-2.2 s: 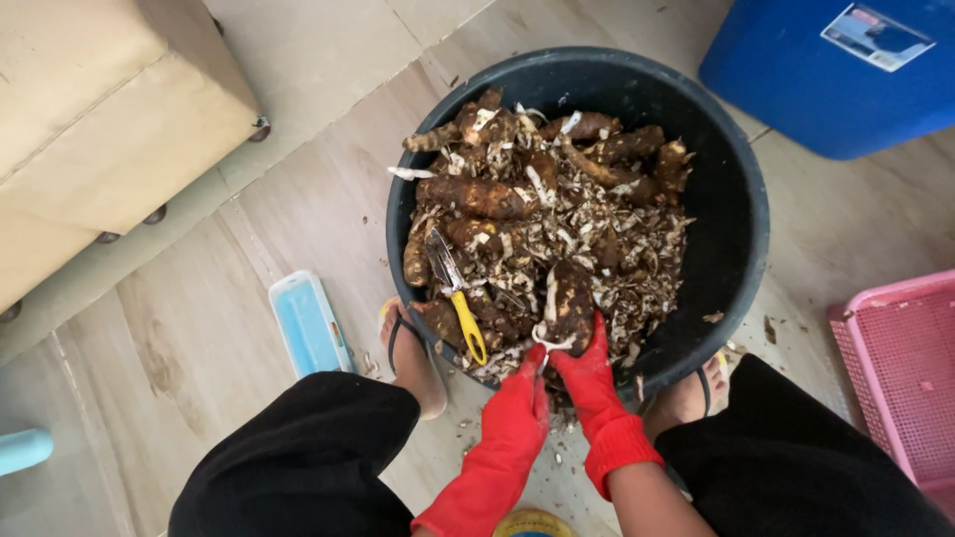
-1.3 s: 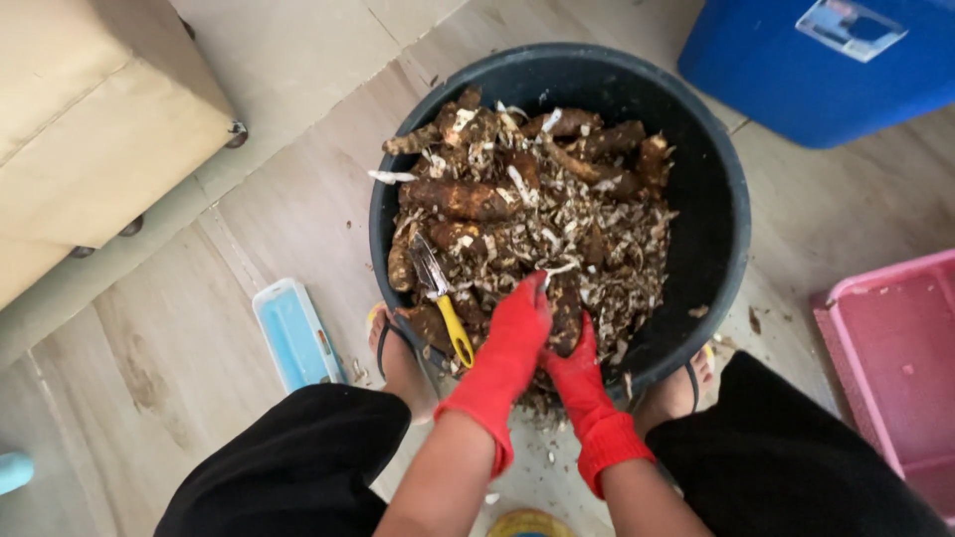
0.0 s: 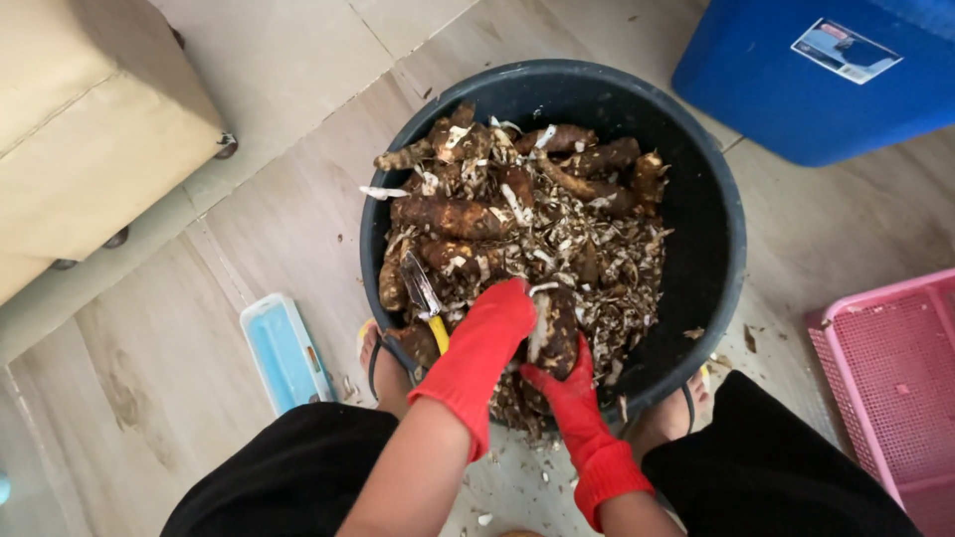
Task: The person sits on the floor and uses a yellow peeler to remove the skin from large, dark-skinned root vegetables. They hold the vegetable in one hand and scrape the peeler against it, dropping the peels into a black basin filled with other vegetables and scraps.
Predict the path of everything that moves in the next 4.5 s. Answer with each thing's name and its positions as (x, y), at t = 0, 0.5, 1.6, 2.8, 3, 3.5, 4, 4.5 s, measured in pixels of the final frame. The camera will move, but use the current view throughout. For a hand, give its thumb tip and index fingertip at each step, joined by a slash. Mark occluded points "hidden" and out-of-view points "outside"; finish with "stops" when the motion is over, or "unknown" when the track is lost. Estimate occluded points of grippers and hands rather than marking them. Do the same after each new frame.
white Y-shaped peeler: (537, 291) (542, 280) (529, 354) (547, 372) (536, 378) (533, 368) (551, 393) (580, 427)
left hand: (519, 319)/(520, 289) (543, 283)/(524, 290) (523, 391)/(517, 357) (531, 377)/(538, 388) (516, 386)/(544, 382) (514, 389)/(552, 378) (534, 402)/(553, 421) (550, 438)/(576, 442)
right hand: (527, 366)/(572, 330) (526, 365)/(577, 330) (526, 365)/(580, 327) (624, 294)/(577, 288) (556, 335)/(547, 316) (625, 294)/(679, 229) (610, 370)/(567, 349) (579, 429)/(555, 411)

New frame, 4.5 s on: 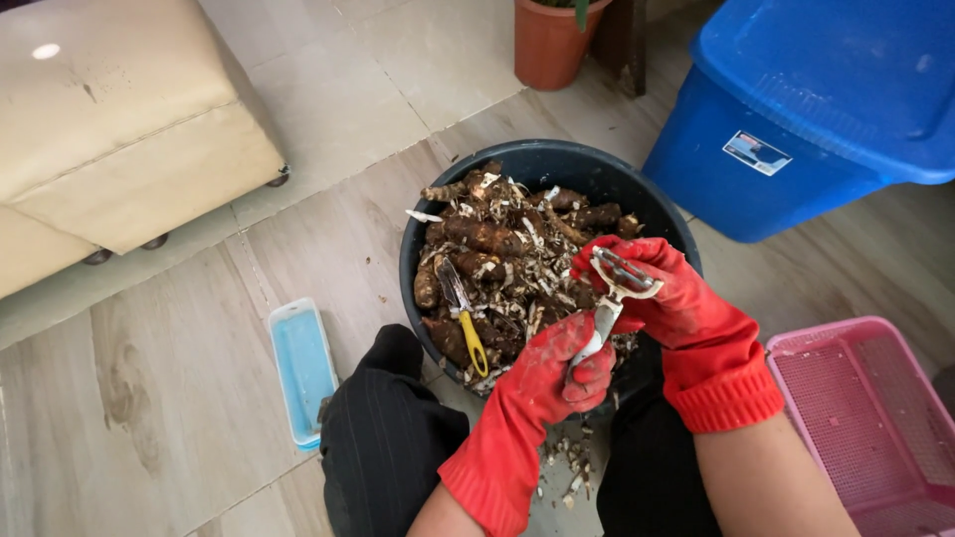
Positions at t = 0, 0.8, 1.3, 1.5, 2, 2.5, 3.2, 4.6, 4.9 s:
white Y-shaped peeler: (609, 309) (612, 307) (535, 332) (529, 348) (536, 320) (537, 316) (533, 305) (547, 298) (539, 317)
left hand: (588, 320)/(606, 319) (590, 321)/(615, 323) (531, 351)/(527, 331) (527, 369)/(526, 346) (538, 343)/(536, 323) (536, 332)/(534, 322) (528, 312)/(526, 307) (544, 309)/(538, 300) (535, 328)/(530, 317)
right hand: (620, 273)/(602, 272) (641, 260)/(620, 215) (553, 340)/(589, 319) (526, 373)/(561, 345) (531, 362)/(565, 332) (525, 367)/(567, 327) (522, 345)/(564, 328) (533, 351)/(570, 327) (534, 346)/(572, 326)

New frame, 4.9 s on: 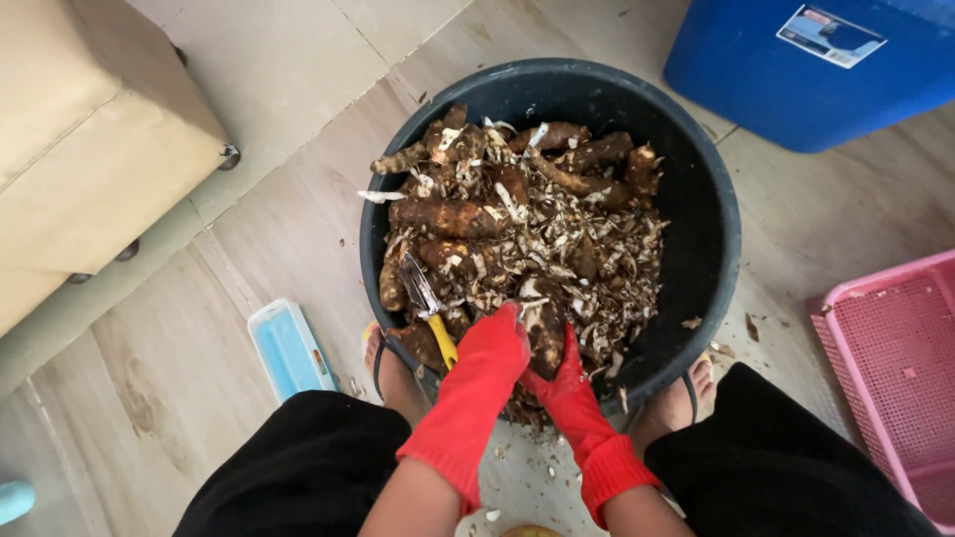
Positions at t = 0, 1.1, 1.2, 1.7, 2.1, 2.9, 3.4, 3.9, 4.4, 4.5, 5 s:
large taro root: (543, 325) (607, 272) (622, 279) (640, 229) (690, 224) (680, 230) (578, 283) (572, 271) (550, 308) (560, 299) (596, 267)
white Y-shaped peeler: (527, 307) outside outside (543, 376) (638, 419) (432, 314) (34, 368) (425, 373) (392, 259) (438, 184) (474, 383)
left hand: (521, 324)/(517, 306) (496, 315)/(504, 233) (498, 326)/(523, 234) (579, 282)/(598, 204) (609, 318)/(630, 245) (518, 233)/(522, 232) (396, 202)/(412, 154) (513, 300)/(528, 209) (475, 211)/(484, 139) (485, 180)/(477, 131) (454, 309)/(422, 294)
right hand: (510, 364)/(562, 322) (571, 348)/(613, 218) (592, 349)/(625, 223) (745, 153)/(648, 144) (784, 172)/(673, 151) (739, 167)/(645, 118) (619, 255)/(541, 274) (499, 299)/(608, 167) (482, 350)/(564, 209) (515, 314)/(557, 216) (582, 256)/(560, 238)

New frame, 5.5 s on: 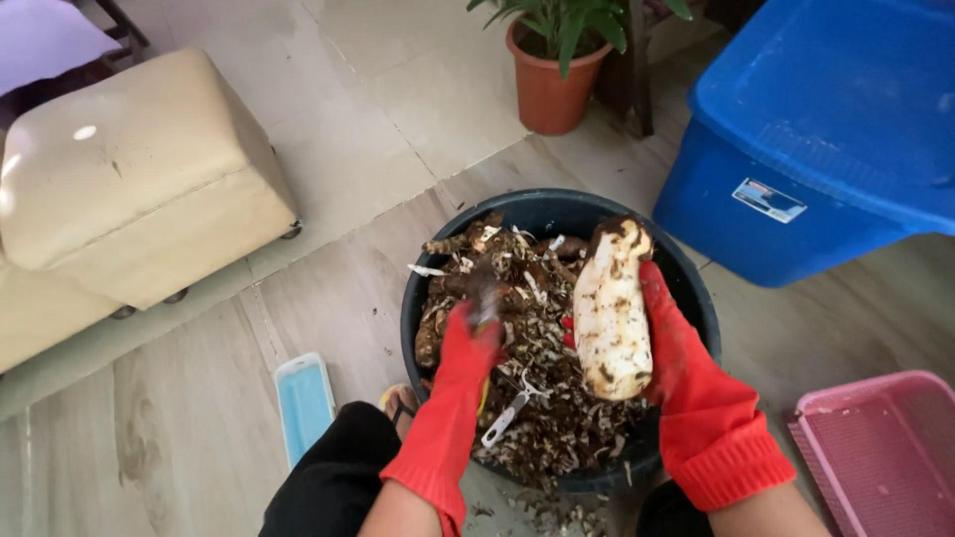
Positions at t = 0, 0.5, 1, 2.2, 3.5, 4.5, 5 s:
large taro root: (613, 310) (635, 310) (628, 297) (622, 293) (633, 291) (636, 291) (612, 304)
yellow-handled peeler: (483, 321) (571, 273) (579, 262) (596, 298) (587, 278) (573, 252) (595, 313)
left hand: (495, 317)/(468, 303) (573, 299)/(548, 263) (574, 274)/(579, 240) (607, 294)/(587, 306) (577, 272)/(582, 312) (568, 240)/(553, 240) (593, 303)/(576, 310)
right hand: (646, 268)/(599, 276) (676, 271)/(604, 277) (660, 268)/(597, 274) (655, 280)/(611, 286) (684, 268)/(612, 274) (679, 269)/(621, 270) (660, 279)/(626, 287)

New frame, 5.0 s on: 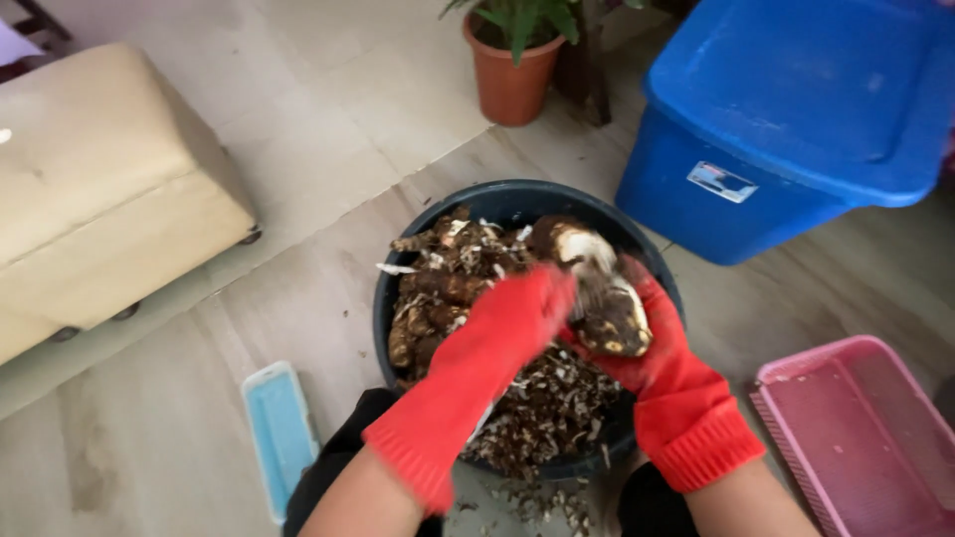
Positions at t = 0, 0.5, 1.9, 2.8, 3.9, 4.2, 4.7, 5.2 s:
large taro root: (594, 286) (611, 279) (623, 281) (611, 282) (615, 275) (612, 282) (629, 263) (621, 262)
yellow-handled peeler: (577, 295) (563, 247) (596, 291) (569, 249) (605, 314) (608, 316) (602, 294) (599, 264)
left hand: (576, 286)/(559, 294) (564, 246)/(549, 255) (591, 309)/(575, 323) (591, 298)/(571, 298) (603, 314)/(578, 311) (576, 276)/(563, 286) (602, 300)/(575, 316) (603, 320)/(588, 308)
right hand: (639, 258)/(607, 268) (653, 247)/(586, 269) (675, 264)/(612, 285) (658, 256)/(588, 280) (649, 252)/(602, 269) (646, 251)/(602, 270) (668, 233)/(617, 242) (666, 240)/(617, 247)

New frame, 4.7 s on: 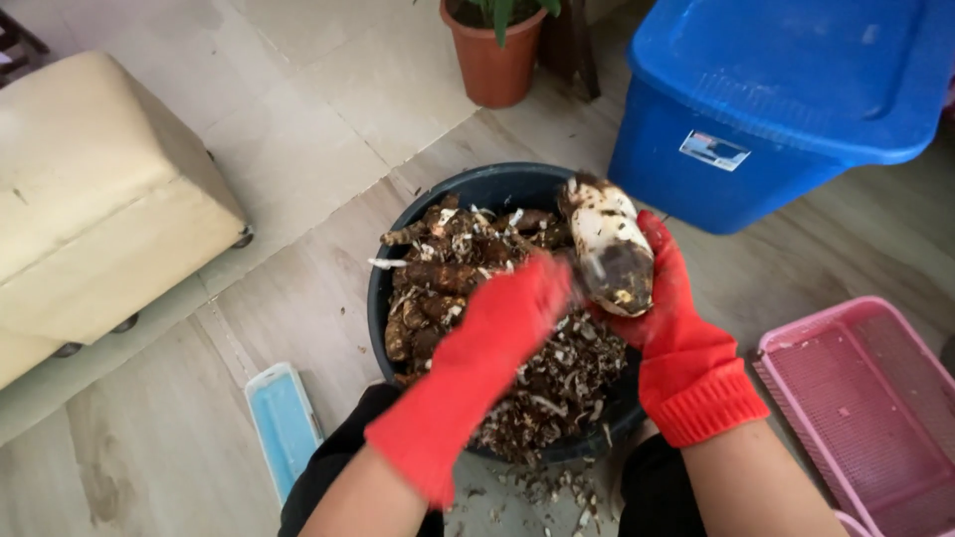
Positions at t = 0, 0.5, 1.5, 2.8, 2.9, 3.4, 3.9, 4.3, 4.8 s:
large taro root: (609, 246) (601, 246) (605, 227) (595, 248) (595, 261) (594, 247) (587, 249) (595, 255) (605, 244)
yellow-handled peeler: (582, 280) (577, 250) (581, 246) (576, 280) (583, 286) (575, 244) (568, 242) (555, 257) (573, 258)
left hand: (580, 287)/(557, 304) (584, 307)/(570, 295) (581, 249)/(563, 246) (564, 278)/(542, 280) (571, 284)/(552, 290) (573, 248)/(551, 241) (576, 251)/(552, 250) (535, 243)/(525, 243) (579, 290)/(563, 294)
right hand: (645, 213)/(595, 226) (645, 220)/(596, 230) (650, 205)/(587, 214) (627, 208)/(585, 230) (633, 209)/(587, 229) (622, 219)/(581, 241) (610, 218)/(569, 239) (636, 222)/(588, 238) (647, 226)/(611, 233)

